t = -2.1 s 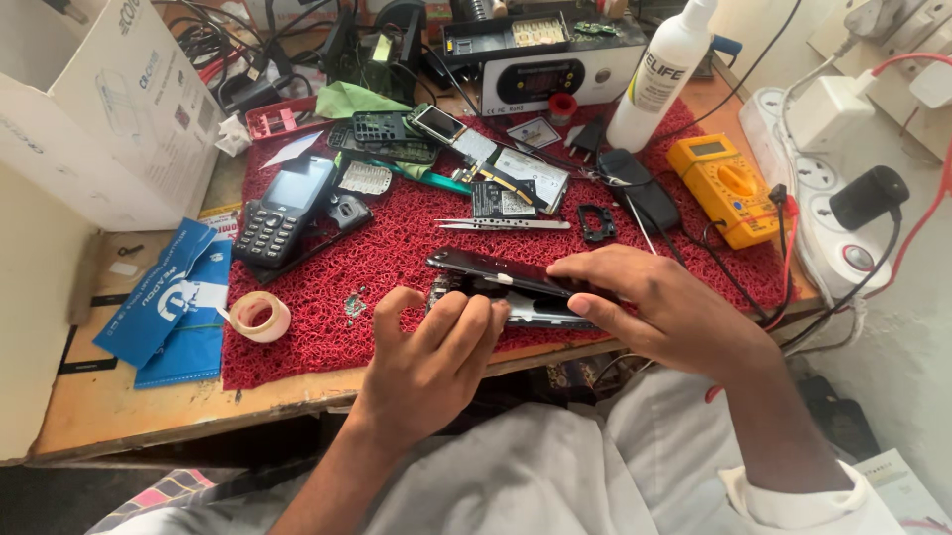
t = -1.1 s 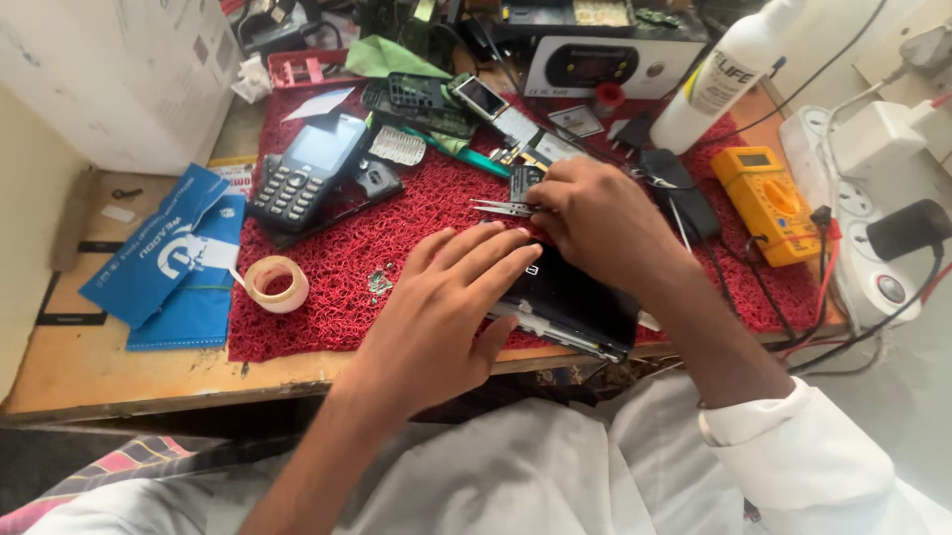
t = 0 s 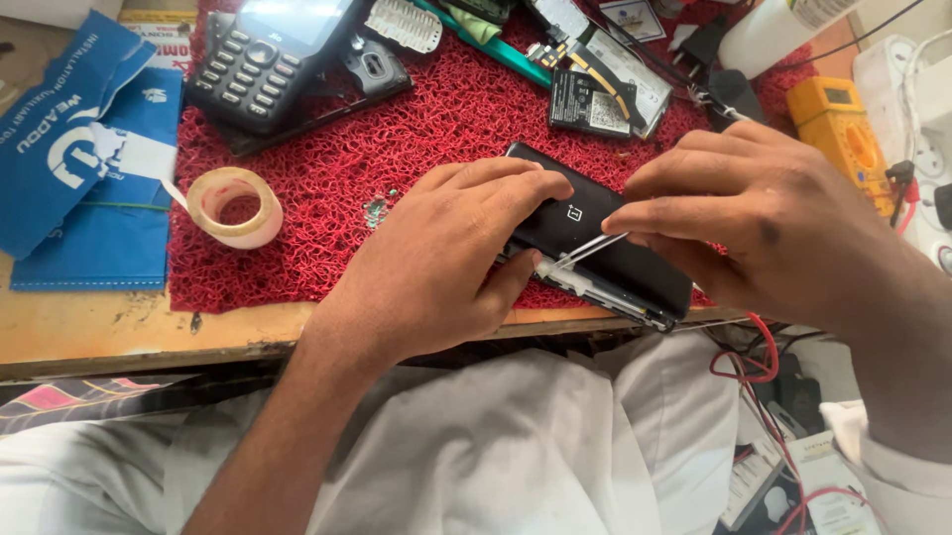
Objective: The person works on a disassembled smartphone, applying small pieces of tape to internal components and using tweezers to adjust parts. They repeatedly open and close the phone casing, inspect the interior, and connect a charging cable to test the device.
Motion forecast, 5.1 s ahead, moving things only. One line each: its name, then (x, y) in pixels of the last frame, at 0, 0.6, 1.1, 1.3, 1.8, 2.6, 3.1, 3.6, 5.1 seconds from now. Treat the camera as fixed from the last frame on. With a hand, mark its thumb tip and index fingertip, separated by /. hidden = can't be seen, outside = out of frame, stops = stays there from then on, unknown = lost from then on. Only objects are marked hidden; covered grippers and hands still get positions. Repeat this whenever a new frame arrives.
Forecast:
black smartphone with loose back cover: (588, 238) (595, 239) (595, 241) (607, 246) (635, 253) (594, 235) (589, 233) (588, 233) (603, 255)
metal tweezers: (610, 239) (640, 237) (679, 284) (694, 314) (700, 302) (640, 283) (639, 277) (629, 277) (650, 263)
left hand: (524, 263)/(556, 186) (522, 260)/(555, 207) (557, 288)/(555, 269) (559, 303)/(554, 295) (586, 303)/(606, 210) (542, 289)/(559, 209) (543, 287)/(556, 210) (539, 288)/(556, 211) (542, 317)/(547, 293)
right hand: (647, 248)/(614, 223) (674, 242)/(660, 217) (652, 307)/(674, 265) (644, 318)/(680, 244) (682, 349)/(666, 280) (637, 297)/(631, 271) (628, 284)/(621, 255) (626, 289)/(613, 260) (645, 275)/(645, 248)

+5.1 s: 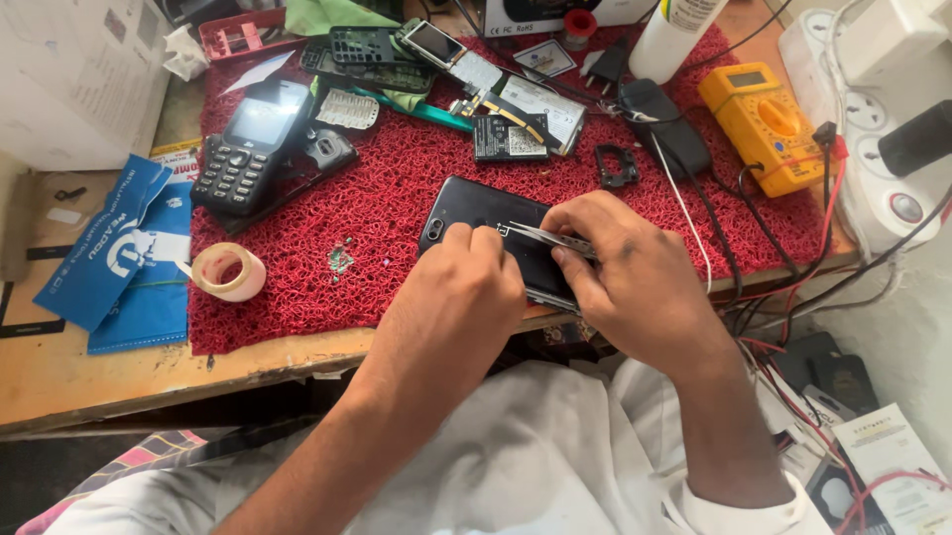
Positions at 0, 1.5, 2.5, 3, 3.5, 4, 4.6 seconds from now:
black smartphone with loose back cover: (518, 241) (522, 242) (498, 234) stops
metal tweezers: (562, 241) (543, 256) (506, 258) (501, 257) (508, 262) (519, 261) (532, 254)
left hand: (476, 303)/(478, 282) (500, 292)/(491, 280) (445, 272)/(451, 228) stops
right hand: (557, 252)/(553, 229) (560, 274)/(534, 249) (539, 271)/(496, 245) (546, 267)/(501, 247) (533, 270)/(510, 253) (527, 277)/(517, 248) (515, 275)/(510, 256)

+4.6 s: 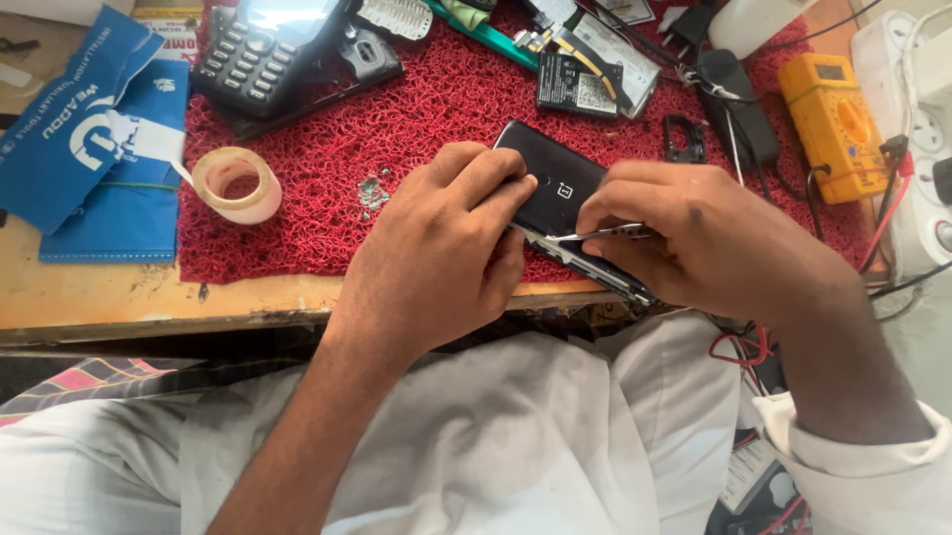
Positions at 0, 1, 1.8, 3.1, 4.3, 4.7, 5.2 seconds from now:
metal tweezers: (613, 232) (595, 269) (601, 302) (668, 311) (602, 272) (596, 275) (610, 279)
small white piece of tape: (550, 239) (535, 248) (556, 268) hidden hidden hidden hidden
left hand: (508, 236)/(522, 183) (504, 239)/(516, 189) (519, 263)/(519, 214) (300, 416)/(305, 373) (316, 423)/(344, 398) (354, 418)/(340, 413) (340, 414)/(358, 393)
right hand: (589, 253)/(586, 230) (565, 276)/(575, 253) (582, 293)/(586, 272) (605, 319)/(633, 272) (589, 275)/(584, 248) (583, 283)/(572, 248) (595, 276)/(589, 247)

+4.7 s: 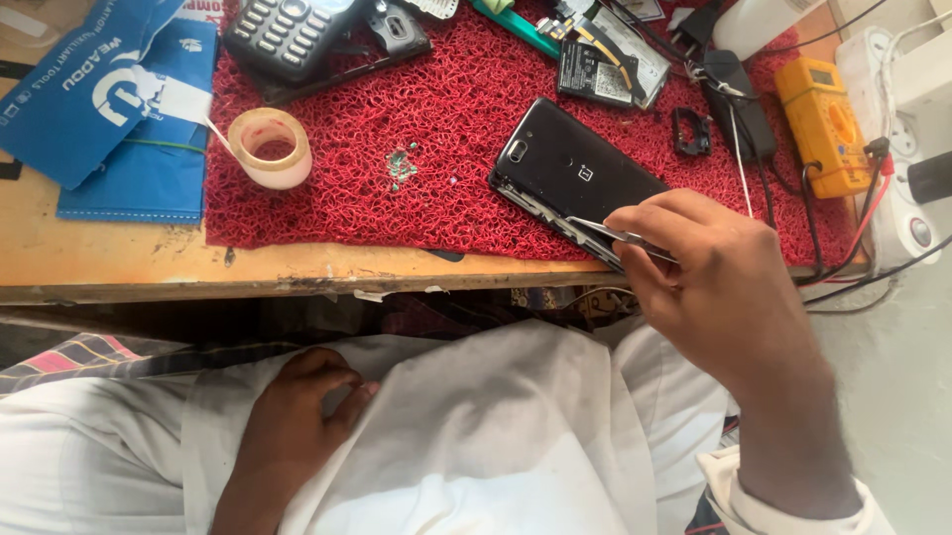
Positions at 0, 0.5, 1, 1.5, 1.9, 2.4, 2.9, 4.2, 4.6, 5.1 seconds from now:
metal tweezers: (632, 239) (646, 243) (615, 260) (604, 255) (609, 255) (604, 256) (602, 254) (596, 226) (586, 223) (585, 223)
left hand: (368, 394)/(354, 388) (358, 387)/(377, 365) (543, 216)/(575, 159) (528, 210)/(552, 161) stops
right hand: (619, 248)/(611, 214) (631, 241)/(627, 213) (600, 265)/(610, 247) (595, 258)/(606, 237) (597, 252)/(604, 203) (594, 256)/(606, 240) (587, 253)/(603, 237) (602, 246)/(597, 209) stops

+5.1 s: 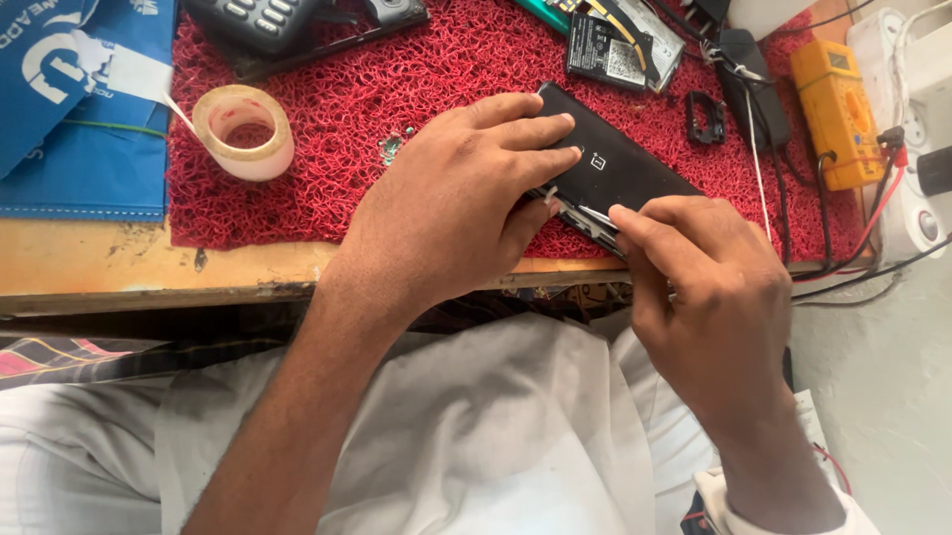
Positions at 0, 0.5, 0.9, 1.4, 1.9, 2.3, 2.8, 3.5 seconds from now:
black smartphone with loose back cover: (605, 178) (606, 174) (610, 175) (604, 177) (614, 172) (625, 177) stops
metal tweezers: (608, 221) (622, 216) (609, 217) (607, 207) (614, 203) stops
right hand: (627, 242)/(618, 211) (636, 223)/(636, 211) (629, 235)/(622, 209) (642, 218)/(622, 197) (640, 220)/(631, 197) (646, 205)/(630, 187) (641, 200)/(623, 183) (642, 204)/(619, 189)

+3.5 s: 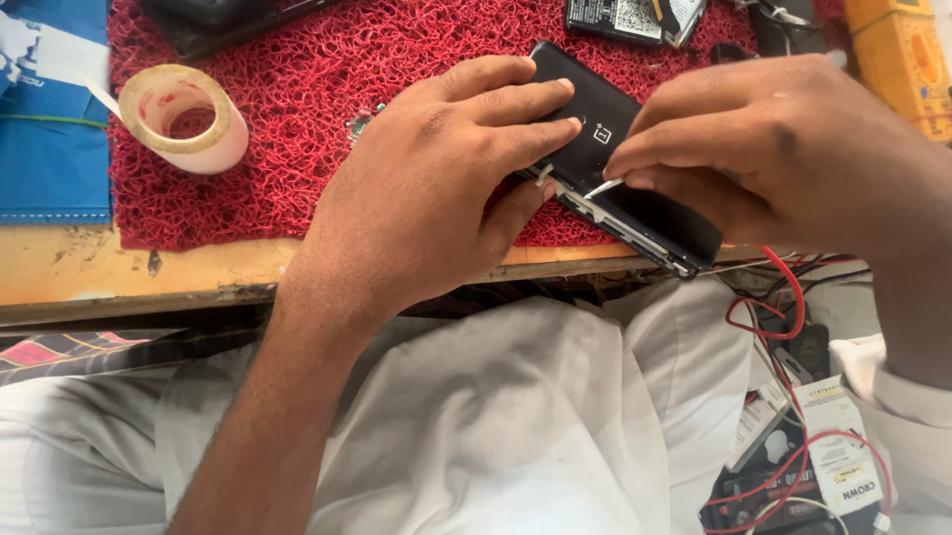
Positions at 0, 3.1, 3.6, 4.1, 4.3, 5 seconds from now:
black smartphone with loose back cover: (611, 160) (637, 196) stops
metal tweezers: (613, 184) (491, 65) (469, 92) stops
roll of clear tape: (184, 119) (184, 119) (215, 236) (447, 429) (482, 418) (523, 484)
right hand: (648, 186)/(620, 169) (405, 122)/(338, 32) (238, 303)/(264, 257) (433, 500)/(432, 417) (454, 452)/(452, 399) (465, 484)/(484, 457)

